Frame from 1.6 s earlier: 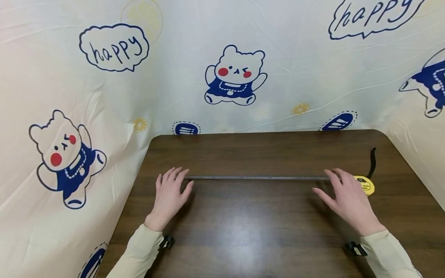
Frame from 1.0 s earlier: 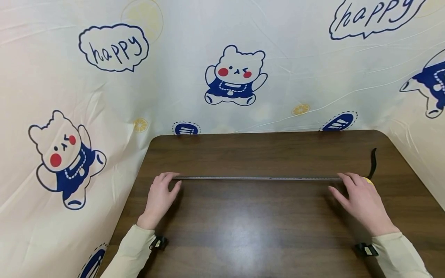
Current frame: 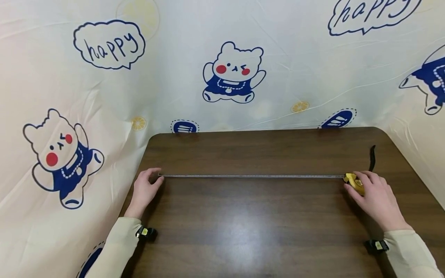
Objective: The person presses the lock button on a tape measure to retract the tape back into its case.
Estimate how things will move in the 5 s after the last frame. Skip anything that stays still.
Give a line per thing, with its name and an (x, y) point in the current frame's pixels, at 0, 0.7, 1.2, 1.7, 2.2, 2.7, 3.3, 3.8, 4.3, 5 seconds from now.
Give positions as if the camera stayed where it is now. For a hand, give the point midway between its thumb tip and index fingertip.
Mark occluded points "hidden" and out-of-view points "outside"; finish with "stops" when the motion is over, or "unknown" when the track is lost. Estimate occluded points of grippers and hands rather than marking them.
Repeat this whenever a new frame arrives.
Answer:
right hand: (346, 180) (346, 182) (345, 183) (343, 183) (342, 184) (347, 188) (349, 189) (348, 187) (347, 181) (343, 182)

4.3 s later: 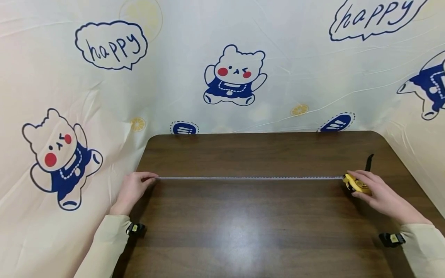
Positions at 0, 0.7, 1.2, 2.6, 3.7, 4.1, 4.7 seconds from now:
yellow and black tape measure: (355, 185) (352, 185) (348, 185) (341, 185) (338, 187) (336, 187) (334, 186)
left hand: (148, 178) (153, 179) (157, 180) (163, 181) (167, 182) (169, 181) (171, 182)
right hand: (346, 185) (342, 186) (339, 184) (331, 185) (328, 186) (326, 187) (322, 187)

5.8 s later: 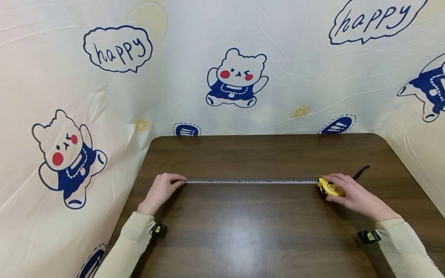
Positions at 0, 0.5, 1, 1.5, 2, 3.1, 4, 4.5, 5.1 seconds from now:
yellow and black tape measure: (330, 188) (328, 188) (326, 188) (324, 188) (322, 189) (317, 189) (314, 190) (312, 189) (308, 189)
left hand: (178, 182) (180, 181) (182, 182) (185, 182) (188, 181) (193, 182) (197, 181) (200, 182) (202, 182)
right hand: (319, 189) (318, 189) (315, 190) (312, 190) (310, 190) (305, 189) (302, 190) (299, 190) (296, 190)

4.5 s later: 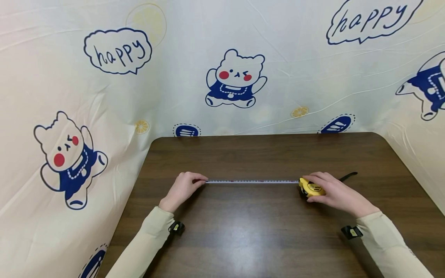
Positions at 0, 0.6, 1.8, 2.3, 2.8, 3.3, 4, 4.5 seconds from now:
yellow and black tape measure: (311, 188) (307, 189) (300, 189) (298, 189) (296, 189) (294, 190) (291, 191) (288, 191)
left hand: (200, 182) (202, 183) (208, 182) (210, 182) (212, 182) (215, 183) (220, 185) (223, 185)
right hand: (299, 190) (295, 189) (288, 190) (286, 189) (284, 190) (282, 190) (279, 191) (276, 192)

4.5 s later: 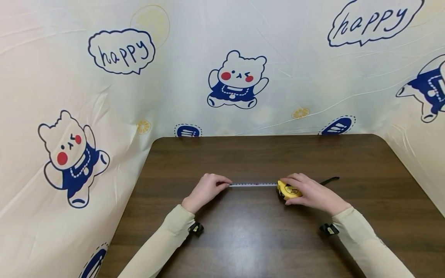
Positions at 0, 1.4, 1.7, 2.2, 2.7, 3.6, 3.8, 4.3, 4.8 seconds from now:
yellow and black tape measure: (289, 192) (284, 191) (282, 191) (280, 191) (277, 192) (272, 193) (271, 194) (269, 195) (272, 185)
left hand: (224, 185) (232, 184) (234, 184) (237, 185) (240, 185) (247, 187) (248, 186) (246, 185) (242, 185)
right hand: (277, 192) (272, 192) (271, 192) (268, 193) (266, 193) (260, 196) (258, 196) (257, 197) (260, 187)

